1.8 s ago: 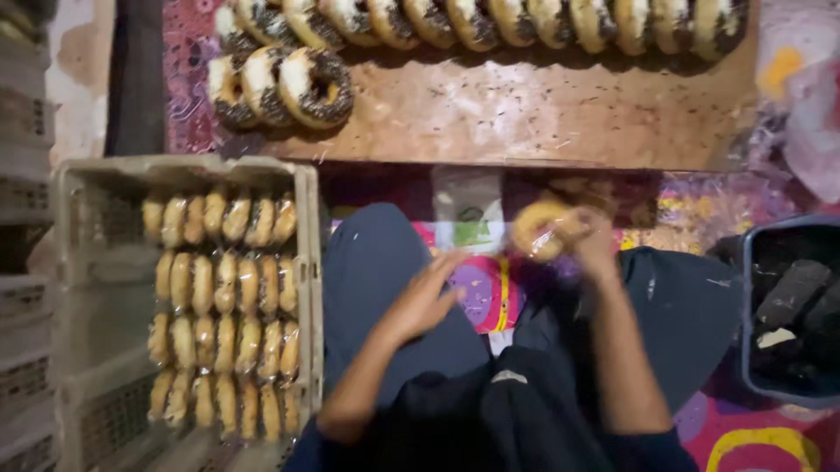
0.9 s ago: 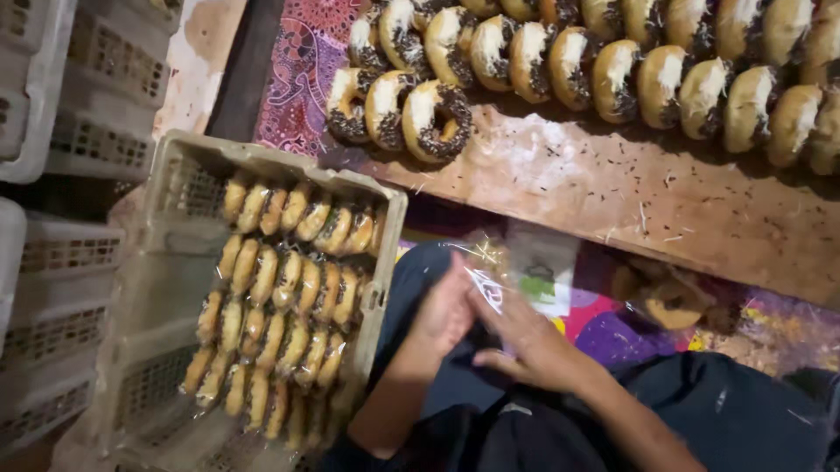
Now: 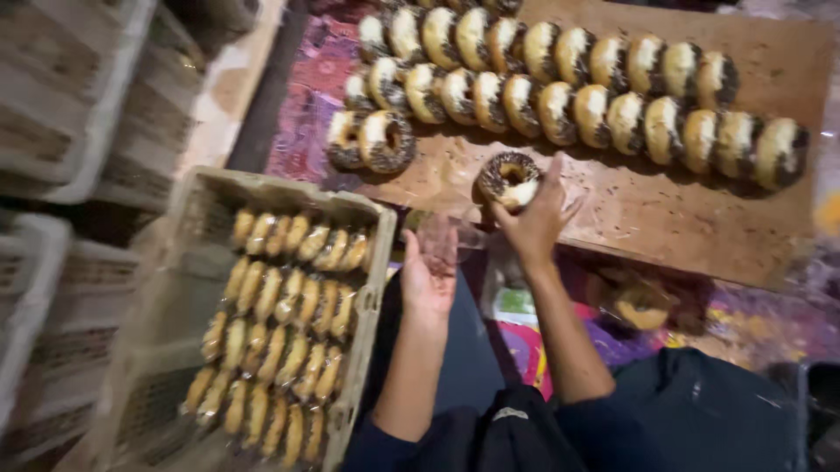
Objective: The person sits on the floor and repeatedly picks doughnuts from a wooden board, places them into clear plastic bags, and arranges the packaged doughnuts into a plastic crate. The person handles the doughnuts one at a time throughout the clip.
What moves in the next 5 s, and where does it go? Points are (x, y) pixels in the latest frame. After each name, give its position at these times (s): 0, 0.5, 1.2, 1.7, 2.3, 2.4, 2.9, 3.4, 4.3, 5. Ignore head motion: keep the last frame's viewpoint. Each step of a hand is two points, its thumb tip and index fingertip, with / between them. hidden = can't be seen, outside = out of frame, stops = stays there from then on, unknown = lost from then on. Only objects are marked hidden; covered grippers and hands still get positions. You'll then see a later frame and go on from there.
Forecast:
bagged doughnut: (642, 305) (642, 305) (642, 305) (642, 305) (642, 305) (642, 305) (642, 305) (642, 305) hidden (557, 309)
chocolate sprinkle doughnut: (509, 182) (579, 304) (604, 316) (560, 292) (590, 359) (583, 373) (509, 332) (456, 302) (322, 269) (327, 249)
clear plastic bag with green logo: (430, 243) (479, 262) (547, 286) (547, 284) (583, 338) (578, 352) (508, 325) (455, 305) (322, 269) (327, 249)
left hand: (401, 234)/(423, 218) (451, 252)/(484, 235) (576, 306)/(556, 266) (539, 273)/(563, 270) (587, 341)/(588, 314) (573, 330)/(592, 330) (603, 466)/(608, 457) (429, 337)/(425, 334) (315, 265)/(293, 249) (405, 363)/(425, 341)
right hand: (492, 212)/(570, 159) (568, 334)/(713, 278) (589, 354)/(746, 315) (579, 338)/(698, 276) (625, 320)/(621, 311) (638, 352)/(633, 330) (594, 428)/(571, 389) (500, 334)/(495, 324) (563, 312)/(574, 279) (557, 353)/(561, 305)

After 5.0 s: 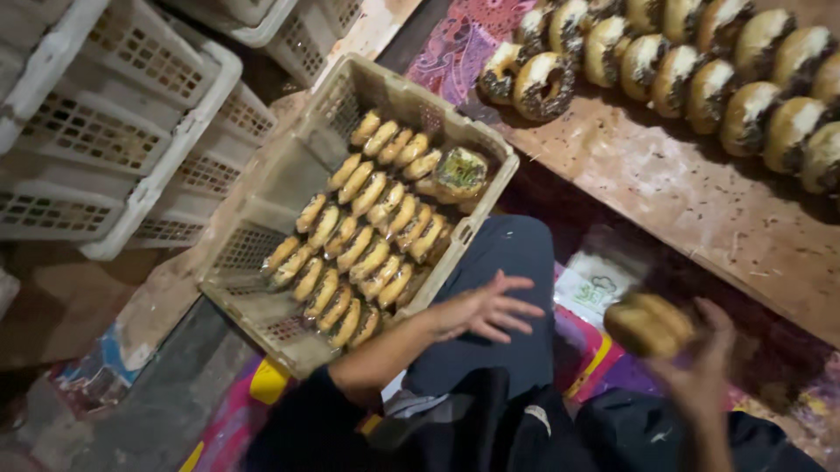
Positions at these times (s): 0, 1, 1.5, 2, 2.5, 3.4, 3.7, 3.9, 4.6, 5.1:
bagged doughnut: (660, 320) (431, 141) stops
bagged doughnut: (635, 330) (363, 110) (395, 117) stops
chocolate sprinkle doughnut: (543, 87) (543, 87) (543, 87) (543, 87) (543, 87) (642, 140) (688, 166) (672, 264) (707, 280) (699, 430)
clear plastic bag with green logo: hidden hidden hidden hidden (599, 235) (550, 169) (558, 187) (594, 212) (712, 290) (713, 420)
left hand: (503, 282)/(523, 277) (363, 98)/(352, 81) (396, 102)/(384, 78) (574, 284)/(588, 247) (571, 205)/(573, 200) (515, 147)/(549, 132) (520, 166)/(555, 156) (558, 179)/(598, 178) (717, 274)/(735, 283) (725, 375)/(729, 390)
right hand: (641, 357)/(674, 314) (547, 376)/(552, 354) (569, 384)/(574, 366) (588, 254)/(596, 248) (571, 275)/(592, 234) (617, 179)/(736, 150) (662, 183)/(807, 146) (662, 292)/(839, 262) (771, 389)/outside (808, 463)/(817, 438)

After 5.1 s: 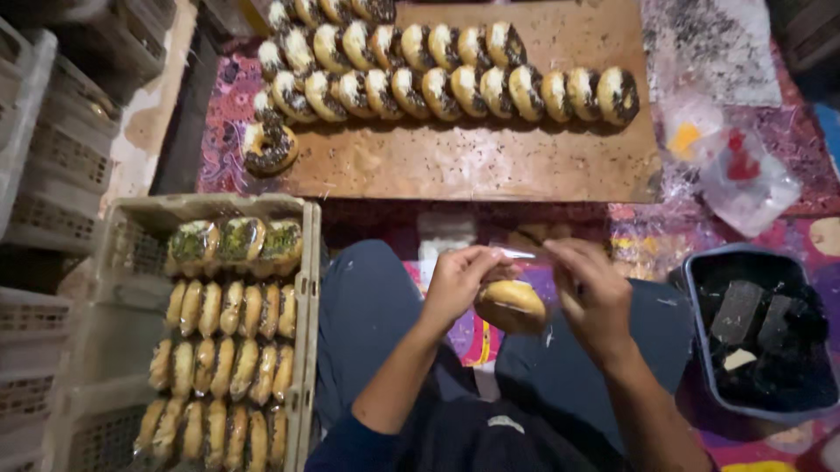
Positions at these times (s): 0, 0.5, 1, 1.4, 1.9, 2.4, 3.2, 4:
chocolate sprinkle doughnut: (511, 305) (474, 384) (442, 326) (386, 319) (534, 260) (539, 248) (546, 230) (546, 230)
chocolate sprinkle doughnut: (269, 148) (269, 148) (269, 148) (269, 148) (269, 148) (269, 148) (311, 161) (435, 217)
clear plastic bag with green logo: (511, 292) (476, 386) (445, 328) (389, 323) (535, 261) (539, 249) (546, 230) (546, 230)
clear plastic bag with green logo: hidden hidden hidden hidden hidden hidden (257, 291) (399, 221)
left hand: (496, 260)/(509, 268) (489, 351)/(495, 349) (402, 306)/(411, 300) (363, 341)/(359, 342) (426, 292)/(415, 257) (425, 275)/(416, 238) (232, 288)/(237, 265) (362, 217)/(382, 203)
right hand: (553, 275)/(546, 258) (527, 357)/(515, 300) (454, 294)/(447, 295) (418, 321)/(420, 323) (531, 245)/(538, 243) (430, 257)/(432, 253) (325, 177)/(322, 123) (444, 244)/(495, 163)

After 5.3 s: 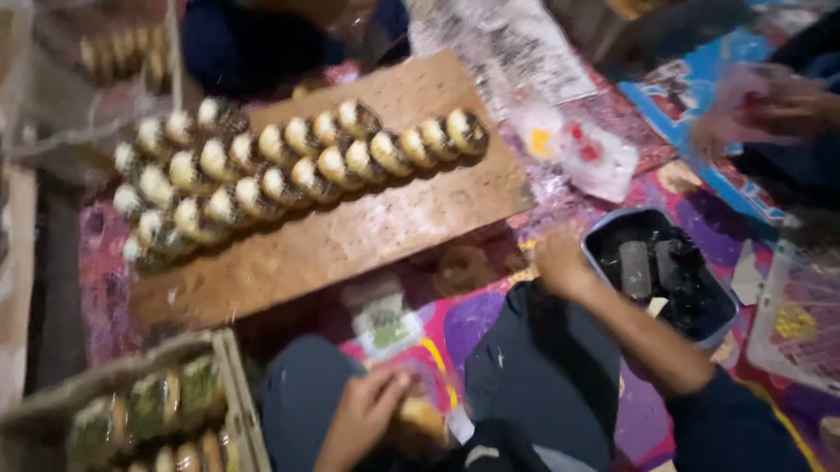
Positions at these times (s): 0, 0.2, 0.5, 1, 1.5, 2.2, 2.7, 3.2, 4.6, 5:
chocolate sprinkle doughnut: (417, 422) (436, 395) (442, 391) (418, 424) (305, 409) (452, 295) (451, 287) (450, 280) stops
chocolate sprinkle doughnut: (466, 132) (466, 132) (466, 132) (466, 132) (466, 132) (466, 132) (466, 132) (466, 132) (447, 302) (420, 328)
clear plastic bag with green logo: (415, 413) (437, 385) (444, 385) (420, 418) (293, 414) (447, 293) (449, 286) (450, 280) stops
clear plastic bag with green logo: hidden hidden hidden hidden hidden hidden (391, 358) (367, 329) (378, 316) (395, 316)
left hand: (409, 374)/(418, 373) (413, 367)/(417, 364) (424, 391)/(432, 384) (358, 379)/(373, 361) (293, 454)/(295, 453) (388, 343)/(374, 333) (378, 365)/(356, 335) (335, 341)/(335, 342) (355, 311)/(373, 304) (379, 321)/(396, 305)
right hand: (475, 323)/(464, 302) (443, 362)/(436, 344) (471, 341)/(451, 299) (406, 391)/(396, 380) (358, 403)/(358, 402) (467, 291)/(475, 285) (353, 341)/(340, 312) (396, 395)/(367, 369) (455, 327)/(512, 248) (431, 358)/(483, 279)

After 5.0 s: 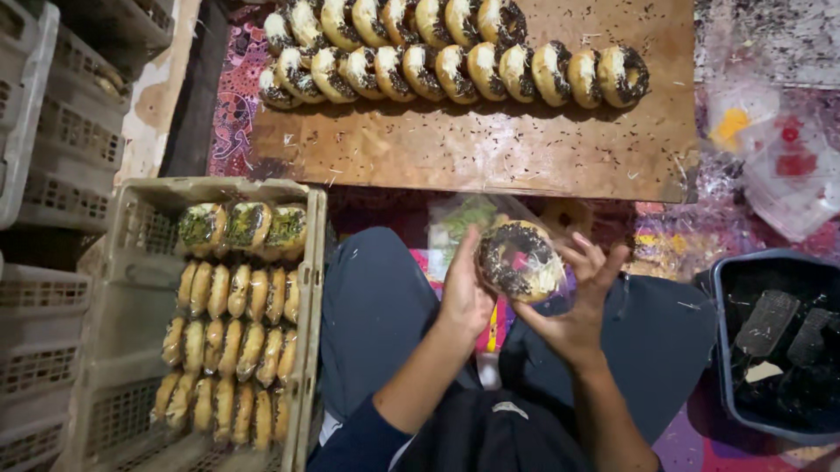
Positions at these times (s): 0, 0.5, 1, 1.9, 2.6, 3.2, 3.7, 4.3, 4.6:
chocolate sprinkle doughnut: (520, 261) (482, 223) (461, 226) (522, 383) (458, 318) (392, 308) (557, 233) stops
clear plastic bag with green logo: (492, 236) (489, 228) (463, 230) (520, 373) (459, 318) (395, 310) (557, 233) stops
clear plastic bag with green logo: hidden hidden hidden hidden hidden hidden hidden (467, 237) (435, 246)
left hand: (481, 235)/(503, 227) (486, 229)/(500, 231) (466, 236)/(479, 233) (508, 345)/(511, 333) (423, 293)/(429, 298) (380, 327)/(381, 322) (438, 263)/(423, 240) (441, 234)/(439, 223) (408, 218)/(433, 216)
right hand: (516, 294)/(629, 248) (560, 292)/(585, 247) (564, 277)/(575, 257) (561, 338)/(551, 313) (478, 277)/(463, 283) (433, 308)/(438, 297) (490, 240)/(501, 241) (464, 274)/(464, 239) (604, 116)/(653, 100)

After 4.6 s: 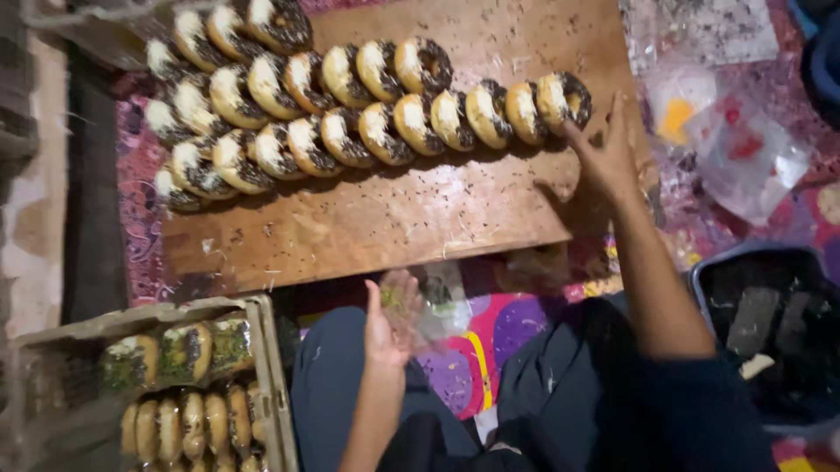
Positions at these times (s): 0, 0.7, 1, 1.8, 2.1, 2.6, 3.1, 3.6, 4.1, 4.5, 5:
chocolate sprinkle doughnut: (535, 265) (535, 265) (535, 265) (535, 265) (535, 265) (535, 265) (535, 265) (535, 265) (535, 265) (514, 273) (521, 254)
chocolate sprinkle doughnut: (564, 104) (555, 200) (509, 361) (496, 418) (491, 451) outside outside (345, 408) outside (224, 467) outside
clear plastic bag with green logo: (535, 265) (535, 265) (535, 265) (535, 265) (535, 265) (535, 265) (535, 265) (535, 265) (535, 265) (514, 273) (521, 254)
clear plastic bag with green logo: (409, 308) (409, 296) (446, 304) (492, 412) (488, 432) outside outside (347, 410) outside (224, 468) outside
left hand: (373, 285)/(401, 274) (360, 290)/(393, 267) (378, 293)/(413, 271) (476, 385)/(434, 336) (460, 386)/(478, 379) outside outside (335, 444)/(324, 443) outside (213, 455)/(183, 451) (309, 465)/(304, 445)
right hand: (565, 142)/(614, 112) (523, 220)/(621, 200) (507, 383)/(597, 346) (517, 388)/(511, 373) (525, 413)/(514, 393) (554, 396)/(531, 354) (433, 463)/(427, 470) (381, 402)/(388, 398) outside/(369, 467) (500, 299)/(512, 279) (527, 267)/(533, 273)

